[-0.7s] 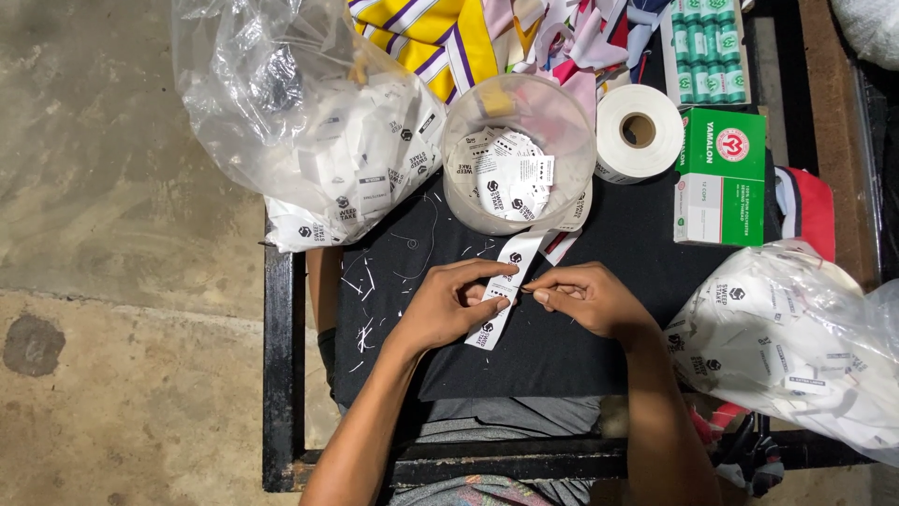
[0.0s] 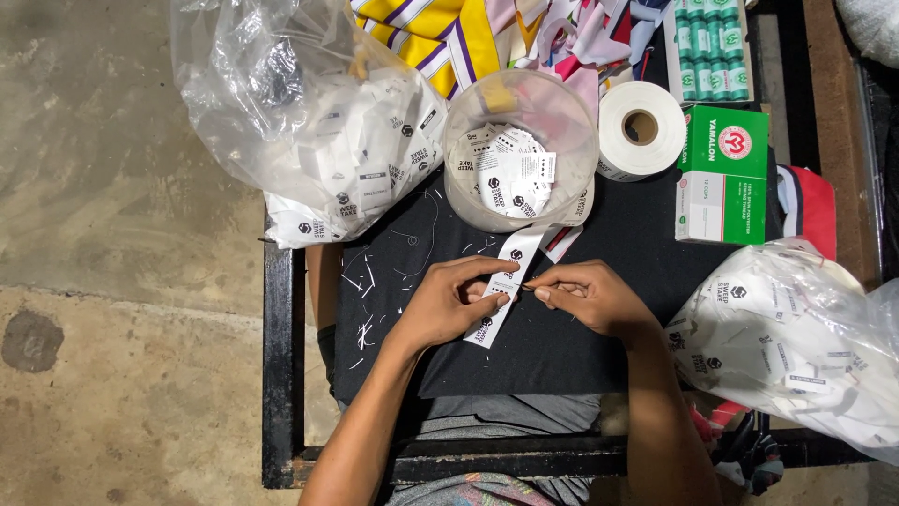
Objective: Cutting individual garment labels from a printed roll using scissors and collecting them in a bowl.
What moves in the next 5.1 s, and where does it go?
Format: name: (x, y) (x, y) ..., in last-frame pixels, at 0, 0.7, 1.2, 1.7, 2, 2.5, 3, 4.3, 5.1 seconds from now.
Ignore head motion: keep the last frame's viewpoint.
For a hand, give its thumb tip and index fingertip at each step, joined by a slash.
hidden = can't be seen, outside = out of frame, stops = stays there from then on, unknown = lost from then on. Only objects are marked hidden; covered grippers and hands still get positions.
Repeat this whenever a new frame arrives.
white printed label strip: (507, 281) (506, 281) (507, 280) (507, 280) (508, 279) (506, 277) (509, 272) (517, 264) (521, 259)
small black thread snips: (534, 288) (535, 287) (535, 287) (539, 288) (553, 280) (559, 277) (567, 286) (570, 284) (561, 293)
left hand: (501, 300)/(517, 269) (488, 291)/(513, 267) (493, 287)/(513, 267) (488, 287)/(507, 268) (493, 284)/(511, 264) (502, 277)/(514, 259) (501, 278)/(508, 266) (496, 276)/(498, 253) (494, 266)/(497, 257)
right hand: (538, 292)/(524, 295) (538, 292)/(526, 298) (538, 293)/(524, 296) (540, 296)/(525, 290) (555, 292)/(537, 275) (520, 288)/(519, 270) (520, 281)/(522, 276) (530, 276)/(523, 267) (520, 277)/(514, 270)

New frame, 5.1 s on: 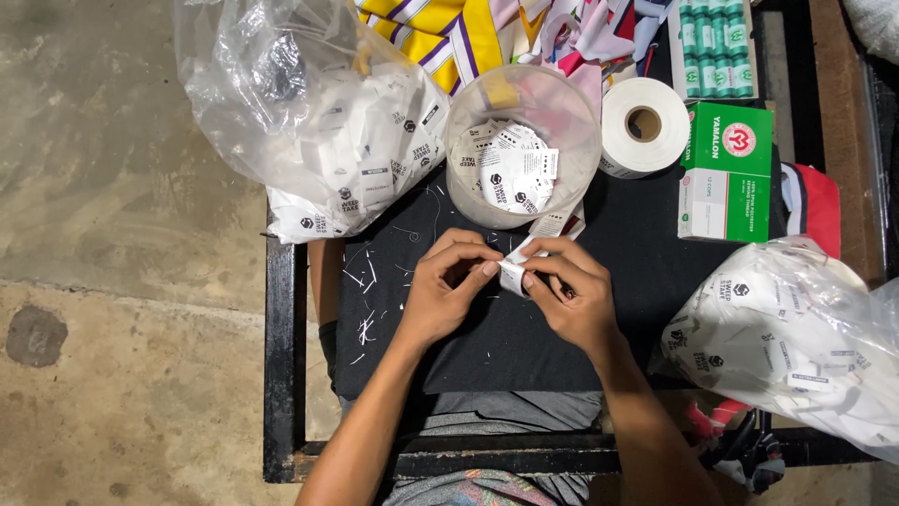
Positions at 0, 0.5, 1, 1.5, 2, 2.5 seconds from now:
white printed label strip: (523, 256) (527, 247) (545, 260) (539, 262) (540, 261) (530, 267)
small black thread snips: (562, 290) (559, 277) (594, 274) (587, 287) (585, 292) (586, 280)
left hand: (495, 263)/(498, 253) (485, 260)/(489, 253) (516, 300)/(523, 293) (512, 292)/(516, 285) (495, 276)/(499, 267) (499, 283)/(504, 283)
right hand: (521, 273)/(515, 267) (531, 261)/(522, 252) (557, 257)/(549, 247) (549, 294)/(534, 274) (546, 312)/(531, 271) (543, 284)/(529, 265)

